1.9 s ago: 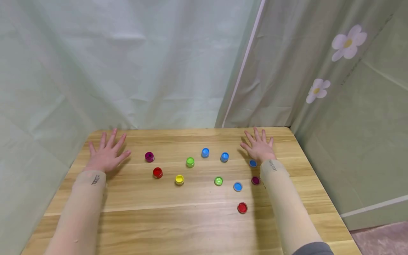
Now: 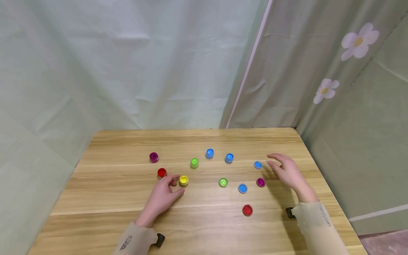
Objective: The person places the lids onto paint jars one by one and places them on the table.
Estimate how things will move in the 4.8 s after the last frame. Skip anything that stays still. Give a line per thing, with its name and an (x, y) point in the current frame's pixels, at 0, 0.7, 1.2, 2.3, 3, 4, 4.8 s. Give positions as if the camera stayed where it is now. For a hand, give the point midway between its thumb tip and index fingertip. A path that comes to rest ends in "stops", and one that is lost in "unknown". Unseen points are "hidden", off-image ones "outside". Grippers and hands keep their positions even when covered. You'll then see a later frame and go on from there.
yellow paint jar: (184, 181) (184, 181) (183, 179) (181, 166) (184, 160) (189, 156) (198, 159)
yellow jar lid: hidden hidden (279, 171) (279, 171) (279, 171) (264, 147) (219, 153)
left hand: (175, 184) (177, 182) (177, 180) (177, 168) (178, 161) (182, 156) (191, 160)
right hand: (262, 159) (266, 159) (272, 158) (279, 162) (274, 169) (257, 145) (211, 153)

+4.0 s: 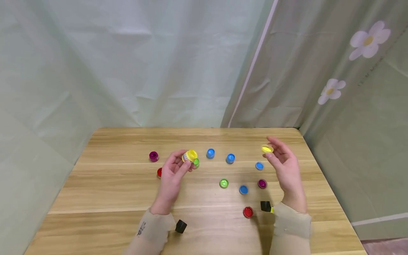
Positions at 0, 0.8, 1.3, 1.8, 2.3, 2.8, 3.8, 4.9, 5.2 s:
yellow paint jar: (189, 157) (198, 160) (203, 164) stops
yellow jar lid: (267, 149) (220, 154) (210, 162) (209, 164) (211, 166) stops
left hand: (182, 157) (192, 161) (196, 165) stops
right hand: (259, 147) (212, 154) (203, 161) (203, 165) (202, 167) stops

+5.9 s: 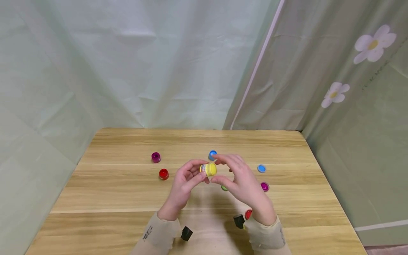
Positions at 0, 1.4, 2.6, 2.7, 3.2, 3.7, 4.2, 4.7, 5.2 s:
yellow paint jar: (205, 169) (206, 170) (209, 170) (209, 170) (209, 170) (209, 172) (202, 171) (165, 178) (144, 187)
yellow jar lid: (212, 169) (213, 171) (216, 168) (216, 168) (216, 169) (215, 168) (206, 169) (164, 176) (142, 185)
left hand: (199, 169) (200, 169) (204, 171) (204, 172) (204, 172) (204, 174) (197, 171) (161, 177) (138, 187)
right hand: (204, 169) (204, 173) (207, 172) (207, 172) (207, 173) (212, 174) (214, 170) (220, 170) (227, 171)

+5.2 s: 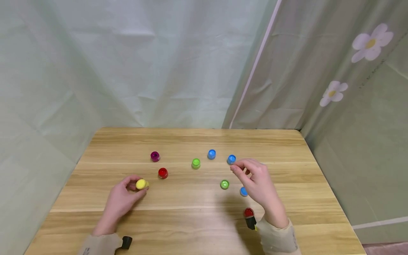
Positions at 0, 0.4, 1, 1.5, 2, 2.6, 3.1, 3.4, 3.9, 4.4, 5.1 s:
red paint jar: (163, 173) (163, 173) (163, 173) (163, 173) (163, 173) (163, 174) (169, 167) (175, 166) (179, 166) (181, 162) (191, 161)
red jar lid: (249, 212) (249, 212) (249, 212) (249, 212) (249, 212) (249, 212) (249, 212) (249, 212) (248, 212) (236, 179) (219, 155)
left hand: (137, 186) (136, 185) (136, 183) (151, 173) (155, 174) (157, 174) (165, 167) (171, 166) (174, 168) (176, 162) (186, 163)
right hand: (225, 170) (229, 169) (230, 169) (233, 171) (236, 180) (239, 186) (238, 204) (238, 213) (239, 216) (224, 183) (209, 156)

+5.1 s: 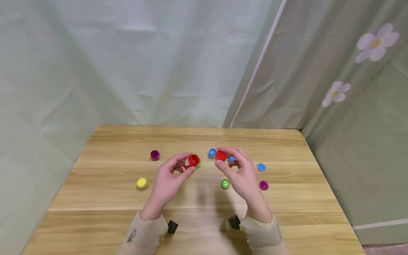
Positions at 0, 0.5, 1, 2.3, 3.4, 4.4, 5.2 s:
red paint jar: (192, 161) (194, 163) (196, 166) (198, 169) (198, 169) stops
red jar lid: (221, 156) (220, 156) (212, 163) (205, 168) stops
left hand: (187, 162) (188, 164) (190, 167) (194, 170) (195, 171) stops
right hand: (210, 157) (210, 156) (203, 164) (197, 169) (197, 171) (197, 171) (198, 174)

